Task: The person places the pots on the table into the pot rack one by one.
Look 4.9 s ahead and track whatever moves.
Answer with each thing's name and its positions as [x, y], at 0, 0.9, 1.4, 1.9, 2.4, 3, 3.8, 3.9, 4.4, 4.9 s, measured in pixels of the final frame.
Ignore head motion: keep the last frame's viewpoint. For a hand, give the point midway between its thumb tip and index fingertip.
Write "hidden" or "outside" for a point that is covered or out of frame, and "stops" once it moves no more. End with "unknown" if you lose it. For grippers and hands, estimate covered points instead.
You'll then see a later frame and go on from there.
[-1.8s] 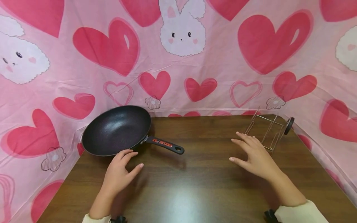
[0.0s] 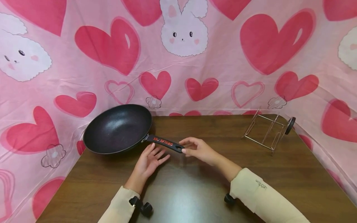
black wok with handle: [120, 130] [122, 129] [123, 130] [119, 127] [128, 112] [166, 84] [236, 74] [247, 71] [297, 73] [289, 96]
left hand: [154, 143] [155, 143] [155, 147] [158, 153] [171, 158] [189, 153] [225, 149] [231, 146] [258, 144] [256, 152]
right hand: [180, 149] [174, 154] [168, 162] [173, 173] [179, 184] [182, 178] [210, 173] [214, 172] [236, 166] [236, 171]

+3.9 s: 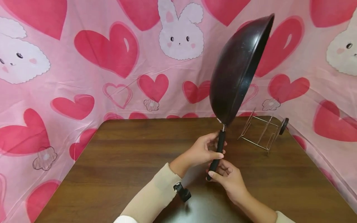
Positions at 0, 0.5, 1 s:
black wok with handle: [240, 73] [286, 75] [280, 97]
left hand: [227, 145] [252, 143] [251, 151]
right hand: [210, 170] [232, 165] [231, 169]

